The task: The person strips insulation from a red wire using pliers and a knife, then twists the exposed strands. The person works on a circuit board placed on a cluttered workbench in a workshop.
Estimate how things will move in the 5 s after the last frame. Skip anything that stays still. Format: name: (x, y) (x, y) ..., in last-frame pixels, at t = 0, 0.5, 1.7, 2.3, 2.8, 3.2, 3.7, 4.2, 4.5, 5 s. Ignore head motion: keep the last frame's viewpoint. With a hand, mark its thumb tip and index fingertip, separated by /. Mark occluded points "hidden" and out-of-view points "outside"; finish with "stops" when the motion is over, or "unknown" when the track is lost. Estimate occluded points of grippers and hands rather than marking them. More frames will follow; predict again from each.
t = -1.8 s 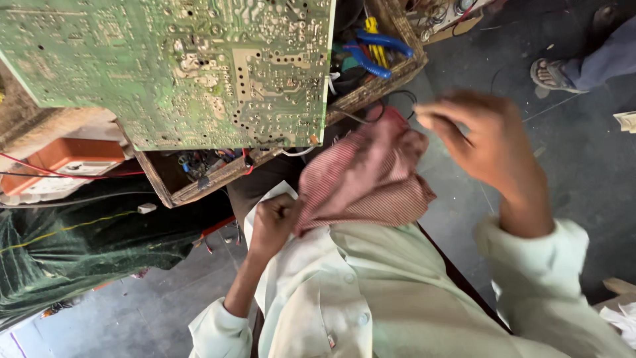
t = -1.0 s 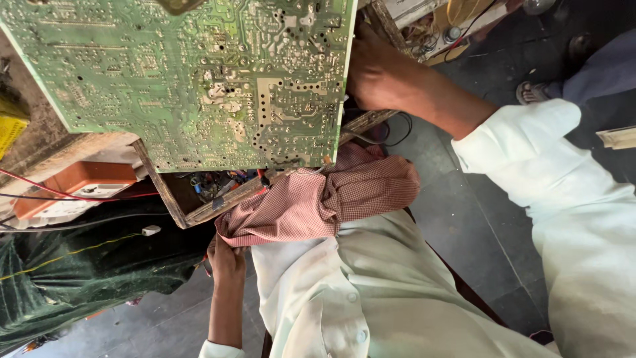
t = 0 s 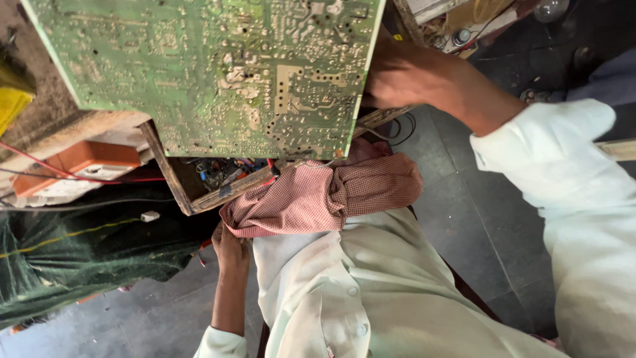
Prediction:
red checkered cloth: (318, 196) (316, 200) (286, 199) stops
green-handled wire stripper pliers: hidden hidden (445, 144) (434, 159) (579, 77) (558, 13) (461, 106) (443, 110) (440, 111) (437, 109)
red wire with brown sheath: hidden hidden hidden hidden hidden hidden (439, 91) (403, 99) stops
left hand: (229, 215)/(238, 212) (214, 216)/(204, 218) (409, 187)/(401, 155) (513, 307)/(519, 284) outside outside (437, 99)/(442, 75) (392, 119)/(400, 92) (389, 123)/(407, 82) (381, 130)/(402, 81)
right hand: (395, 90)/(397, 82) (376, 79)/(375, 67) (439, 155)/(436, 116) (430, 173)/(422, 150) (571, 73)/(557, 55) outside (423, 104)/(423, 99) (457, 118)/(455, 52) (466, 126)/(454, 54) (460, 109)/(450, 48)

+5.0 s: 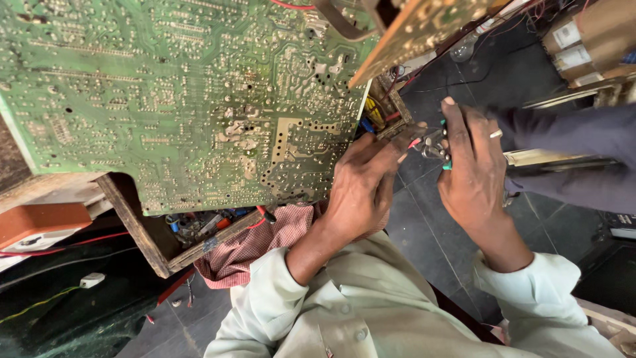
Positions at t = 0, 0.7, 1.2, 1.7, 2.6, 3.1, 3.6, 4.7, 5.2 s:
green-handled wire stripper pliers: (435, 147) (452, 144) (450, 152) (462, 156) (463, 170) (469, 172) (468, 161) (456, 161) (461, 166)
red wire with brown sheath: (413, 144) (439, 140) (444, 145) (457, 150) (465, 161) (474, 164) (464, 162) (451, 156) (463, 164)
left hand: (389, 167)/(415, 127) (406, 164)/(437, 120) (435, 156)/(442, 135) (450, 158)/(454, 145) (462, 168)/(465, 155) (462, 175)/(471, 157) (456, 172)/(458, 170) (448, 166)/(450, 162) (455, 170)/(460, 158)
right hand: (451, 145)/(449, 99) (458, 140)/(463, 112) (454, 149)/(461, 127) (466, 146)/(472, 122) (471, 167)/(475, 156) (475, 167)/(480, 152) (471, 154)/(487, 129) (461, 156)/(467, 136) (468, 162)/(478, 139)

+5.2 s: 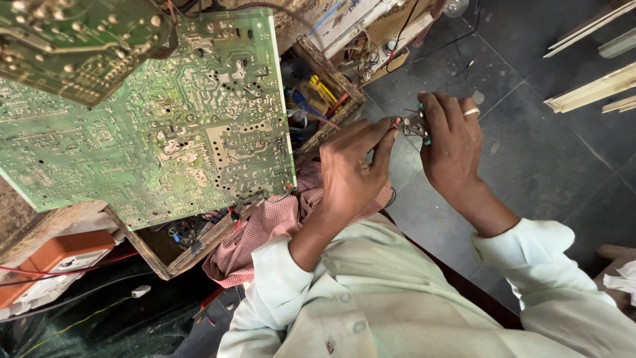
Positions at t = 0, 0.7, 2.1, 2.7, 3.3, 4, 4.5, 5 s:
green-handled wire stripper pliers: (417, 125) (414, 128) (411, 147) (417, 145) (414, 140) (411, 134) stops
red wire with brown sheath: (396, 123) (392, 121) (382, 140) (386, 139) (392, 124) stops
left hand: (391, 132)/(390, 118) (390, 132)/(386, 120) (396, 145)/(378, 147) (392, 145)/(379, 144) (390, 137)/(388, 132) (383, 138)/(383, 119) (381, 138)/(380, 118) (387, 136)/(386, 121)
right hand: (427, 120)/(423, 94) (421, 125)/(421, 115) (400, 151)/(395, 135) (407, 148)/(400, 132) (410, 151)/(395, 120) (424, 136)/(418, 114) (411, 136)/(415, 132) (409, 138)/(407, 124)

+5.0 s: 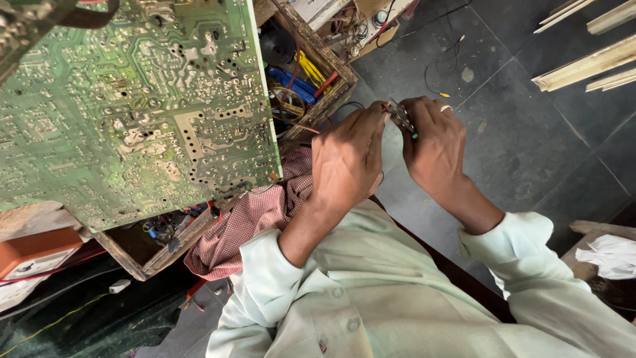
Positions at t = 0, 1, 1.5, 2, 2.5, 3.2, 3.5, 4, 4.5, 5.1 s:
green-handled wire stripper pliers: (403, 119) (401, 114) (408, 128) (411, 135) (409, 127) (393, 127) (376, 117) (371, 108) (385, 111) (389, 121)
red wire with brown sheath: (385, 107) (373, 120) (383, 120) (381, 126) (379, 124) (370, 123) (351, 116) (346, 108) (358, 116) (363, 118)
left hand: (383, 121)/(381, 105) (395, 131)/(369, 137) (396, 131)/(377, 127) (395, 138)/(368, 139) (390, 129)/(367, 138) (364, 130)/(357, 149) (340, 124)/(335, 151) (336, 117)/(328, 145) (378, 126)/(361, 132) (377, 130)/(366, 132)
right hand: (404, 122)/(402, 107) (403, 111)/(405, 102) (397, 128)/(404, 122) (396, 136)/(404, 127) (409, 131)/(402, 119) (398, 127)/(386, 94) (381, 108)/(372, 87) (374, 103)/(371, 92) (388, 113)/(383, 96) (384, 121)/(380, 104)

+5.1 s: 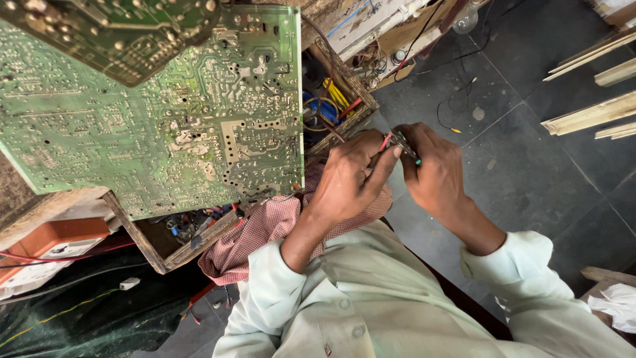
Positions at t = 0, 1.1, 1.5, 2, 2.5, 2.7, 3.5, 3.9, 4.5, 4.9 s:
green-handled wire stripper pliers: (405, 147) (414, 140) (398, 125) (402, 129) (414, 139) (413, 142) (412, 133) (458, 143) (435, 170) (456, 149)
red wire with brown sheath: (385, 142) (399, 132) (379, 122) (381, 123) (393, 141) (390, 141) (406, 170) (385, 153) (386, 161) (399, 166)
left hand: (396, 153)/(386, 154) (392, 141)/(395, 134) (371, 131)/(381, 139) (377, 132)/(384, 135) (410, 155)/(390, 149) (398, 149)/(384, 145) (403, 166)/(414, 150) (393, 145)/(385, 149) (394, 167)/(388, 161) (394, 174)/(399, 165)
right hand: (401, 147)/(399, 132) (416, 143)/(412, 105) (403, 125)/(400, 99) (401, 129)/(405, 120) (411, 141)/(413, 129) (409, 144)/(411, 133) (407, 142)/(406, 135) (409, 151)/(414, 137) (398, 163)/(404, 152) (418, 163)/(419, 165)

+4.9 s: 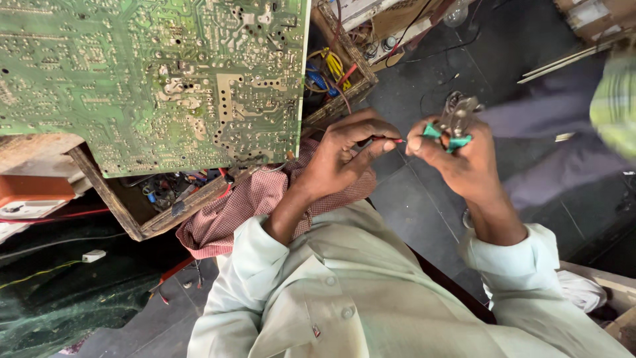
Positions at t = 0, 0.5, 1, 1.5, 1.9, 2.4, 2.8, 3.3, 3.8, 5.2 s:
green-handled wire stripper pliers: (452, 127) (429, 159) (432, 147) (413, 180) (419, 157) (427, 179) (417, 191) (441, 163) (419, 172) hidden
red wire with brown sheath: (396, 140) (387, 142) (396, 160) (391, 159) (392, 168) (390, 164) (390, 164) (392, 162) (389, 164) (333, 125)
left hand: (391, 148)/(398, 138) (392, 150)/(394, 145) (389, 168)/(390, 158) (387, 164)/(389, 155) (388, 173)/(390, 164) (387, 169)/(389, 162) (388, 170)/(386, 162) (387, 168)/(389, 158) (388, 172)/(387, 163) (339, 174)/(335, 163)
right hand: (414, 140)/(414, 142) (402, 150)/(407, 140) (415, 162)/(413, 170) (394, 164)/(399, 154) (401, 168)/(400, 175) (399, 173)/(404, 162) (393, 168)/(397, 164) (405, 162)/(405, 157) (394, 166)/(399, 165) unknown

